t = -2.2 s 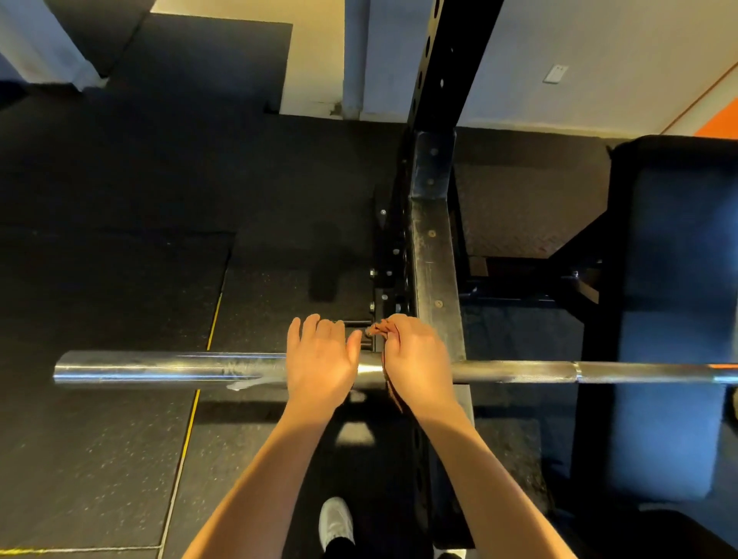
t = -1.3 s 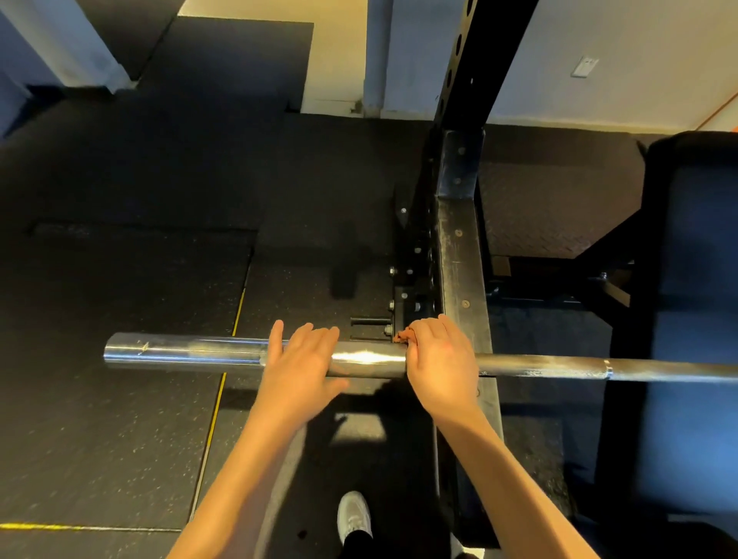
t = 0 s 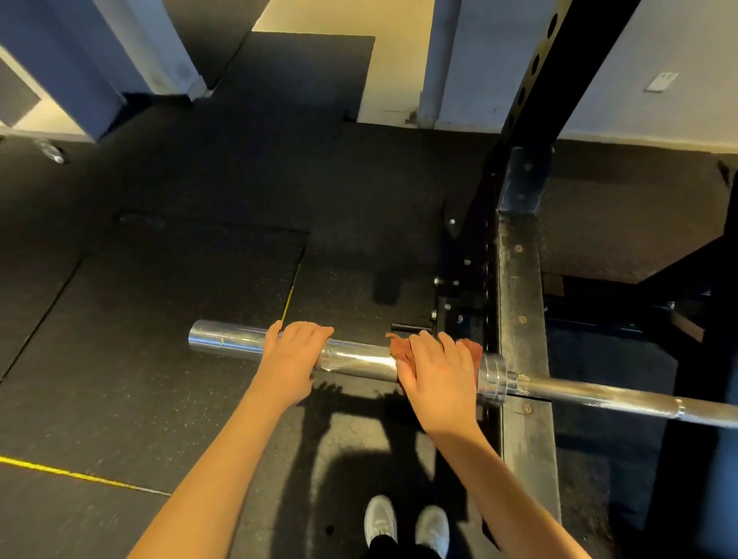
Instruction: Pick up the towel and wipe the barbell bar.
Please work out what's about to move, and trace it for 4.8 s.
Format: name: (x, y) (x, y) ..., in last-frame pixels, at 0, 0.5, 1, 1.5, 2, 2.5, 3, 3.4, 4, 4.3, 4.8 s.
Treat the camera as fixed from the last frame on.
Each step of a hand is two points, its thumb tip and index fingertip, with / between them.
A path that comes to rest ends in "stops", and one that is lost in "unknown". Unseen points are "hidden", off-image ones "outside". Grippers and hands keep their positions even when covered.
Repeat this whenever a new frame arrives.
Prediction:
orange-red towel: (434, 352) (418, 351) (398, 344) (376, 343) (396, 352) (437, 359) (418, 364) (414, 373) (406, 393) (389, 393) (384, 401)
chrome barbell: (381, 363) (360, 357) (348, 350) (334, 346) (352, 352) (368, 358) (366, 369) (362, 380) (364, 393) (353, 393) (348, 400)
left hand: (313, 371)/(330, 323) (312, 358)/(331, 324) (312, 348)/(317, 318) (296, 316)/(283, 329) (306, 333)/(293, 333) (312, 365)/(316, 334) (309, 376)/(311, 345) (306, 381)/(306, 356) (306, 392)/(308, 361) (304, 395)/(308, 365) (304, 401)/(300, 374)
right hand: (404, 355)/(413, 350) (383, 370)/(393, 352) (368, 343)/(378, 336) (352, 341)/(360, 337) (386, 346)/(381, 349) (433, 350)/(427, 353) (398, 355)/(394, 359) (392, 371)/(388, 369) (400, 395)/(392, 386) (373, 398)/(370, 386) (376, 414)/(372, 395)

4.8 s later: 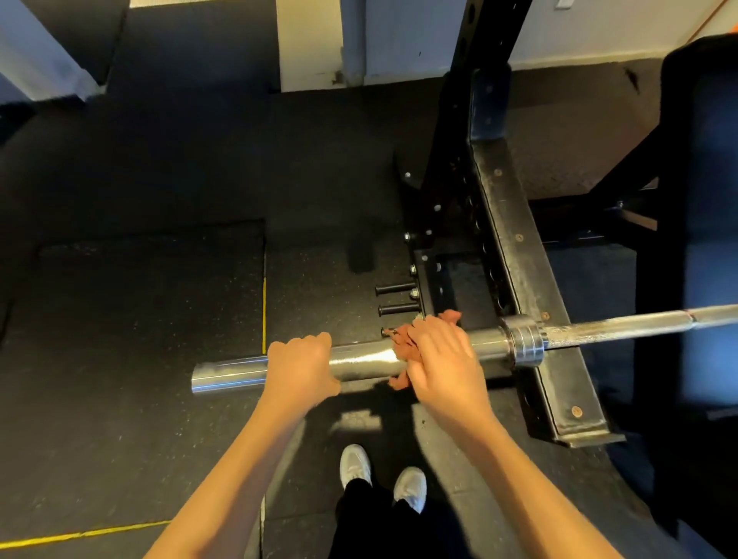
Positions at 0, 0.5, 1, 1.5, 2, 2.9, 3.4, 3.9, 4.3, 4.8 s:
orange-red towel: (420, 346) (435, 352) (460, 354) (462, 350) (447, 354) (445, 366) (410, 378) (388, 403) (375, 415) (395, 428)
chrome barbell: (378, 358) (392, 363) (400, 367) (401, 368) (391, 374) (383, 383) (365, 395) (355, 410) (346, 416) (357, 431)
left hand: (335, 372)/(323, 348) (334, 375)/(324, 353) (341, 384)/(326, 359) (326, 392)/(313, 360) (328, 385)/(313, 365) (327, 400)/(312, 376) (324, 402)/(322, 373) (328, 417)/(312, 391) (329, 438)/(316, 403) (323, 433)/(311, 420)
right hand: (416, 359)/(406, 344) (437, 362)/(425, 343) (456, 356)/(449, 353) (454, 349)/(449, 350) (427, 348)/(426, 334) (428, 357)/(421, 361) (388, 380)/(384, 376) (373, 410)/(370, 392) (364, 422)/(359, 400) (392, 425)/(386, 411)

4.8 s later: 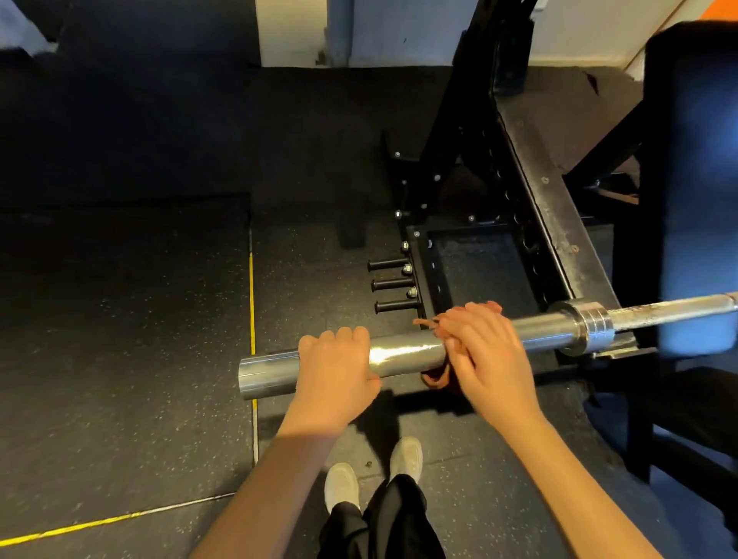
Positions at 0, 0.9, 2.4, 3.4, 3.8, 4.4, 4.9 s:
orange-red towel: (455, 342) (483, 341) (446, 372) (462, 369) (456, 370) (499, 353) (465, 360)
chrome barbell: (413, 352) (426, 355) (394, 374) (413, 369) (411, 370) (425, 370) (410, 370)
left hand: (375, 357)/(363, 344) (377, 372)/(356, 352) (372, 382)/(355, 361) (347, 405)/(335, 380) (360, 407)/(338, 372) (354, 409)/(336, 372) (346, 408)/(333, 359)
right hand: (455, 338)/(442, 329) (479, 332)/(464, 334) (425, 371)/(414, 355) (458, 373)/(439, 358) (446, 378)/(434, 360) (484, 361)/(471, 344) (442, 362)/(435, 344)

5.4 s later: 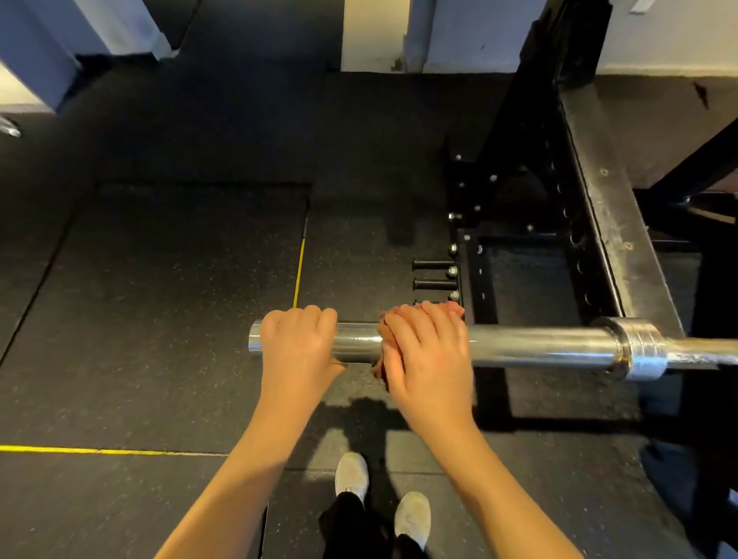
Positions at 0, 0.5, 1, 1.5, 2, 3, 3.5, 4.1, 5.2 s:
orange-red towel: (415, 337) (405, 345) (457, 340) (452, 336) (432, 333) (310, 337) (302, 337) (317, 339) (328, 343)
chrome barbell: (487, 346) (498, 347) (413, 345) (409, 345) (392, 343) (428, 345) (422, 344) (407, 345) (411, 346)
left hand: (332, 368)/(322, 338) (333, 368)/(327, 336) (339, 355)/(334, 321) (325, 349)/(322, 313) (307, 368)/(302, 331) (352, 313)/(346, 324) (364, 322)/(362, 324) (351, 319)/(334, 328) (357, 329)/(346, 327)
right hand: (394, 344)/(389, 328) (388, 351)/(389, 325) (442, 343)/(434, 320) (436, 339)/(431, 319) (409, 330)/(411, 320) (453, 361)/(461, 335) (425, 362)/(432, 322) (431, 348)/(432, 325) (430, 360)/(434, 328)

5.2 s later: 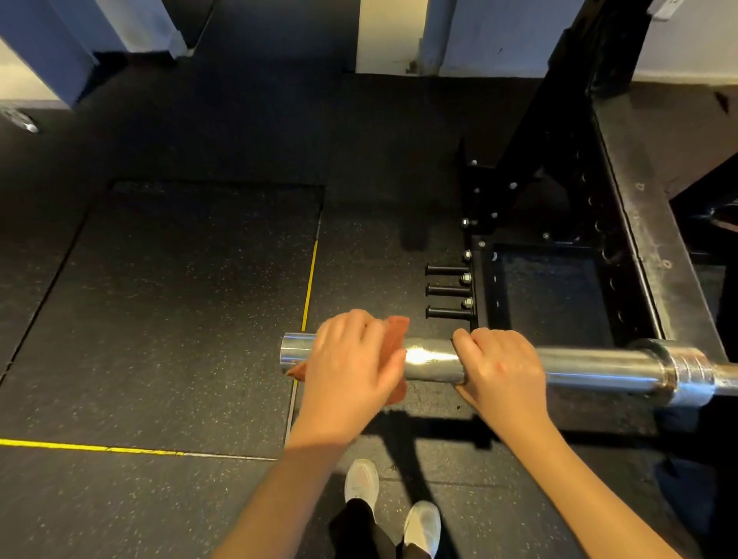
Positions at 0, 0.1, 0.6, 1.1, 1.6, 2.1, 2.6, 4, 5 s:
orange-red towel: (360, 357) (343, 360) (392, 358) (475, 317) (443, 351) (403, 356) (433, 359) (555, 365) (597, 362)
chrome barbell: (441, 361) (440, 360) (516, 365) (599, 369) (538, 367) (502, 363) (530, 366) (476, 362) (490, 363)
left hand: (392, 344)/(377, 341) (358, 328)/(349, 336) (356, 307)/(365, 299) (332, 311)/(347, 301) (330, 308)/(340, 327) (335, 311)/(329, 359) (342, 306)/(336, 357) (431, 391)/(409, 357) (411, 383)/(413, 358)
right hand: (460, 375)/(466, 343) (459, 374)/(467, 342) (383, 382)/(396, 316) (491, 289)/(497, 247) (407, 355)/(421, 311) (384, 345)/(393, 335) (431, 360)/(422, 337) (554, 372)/(549, 341) (601, 353)/(593, 343)

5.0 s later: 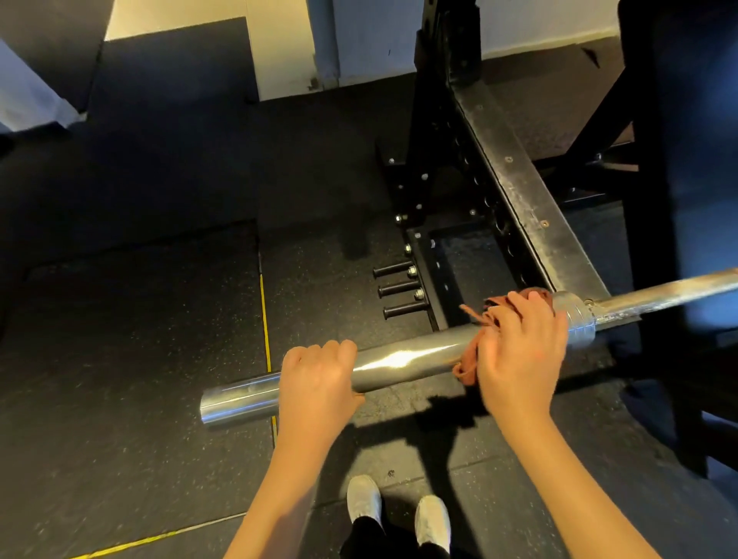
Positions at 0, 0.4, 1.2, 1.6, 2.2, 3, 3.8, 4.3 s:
orange-red towel: (498, 332) (498, 334) (457, 353) (436, 355) (382, 359) (408, 351) (417, 350) (375, 368)
chrome barbell: (415, 358) (417, 357) (405, 361) (390, 364) (342, 377) (368, 370) (372, 369) (339, 376)
left hand: (349, 399)/(342, 376) (359, 396)/(346, 347) (344, 398)/(330, 378) (343, 397)/(338, 359) (337, 393)/(309, 384) (319, 396)/(302, 362) (289, 403)/(277, 371) (268, 405)/(267, 389)
right hand: (496, 324)/(493, 315) (502, 322)/(494, 311) (447, 312)/(445, 310) (428, 314)/(432, 334) (366, 327)/(382, 335) (401, 326)/(403, 342) (420, 326)/(415, 342) (366, 353)/(365, 353)

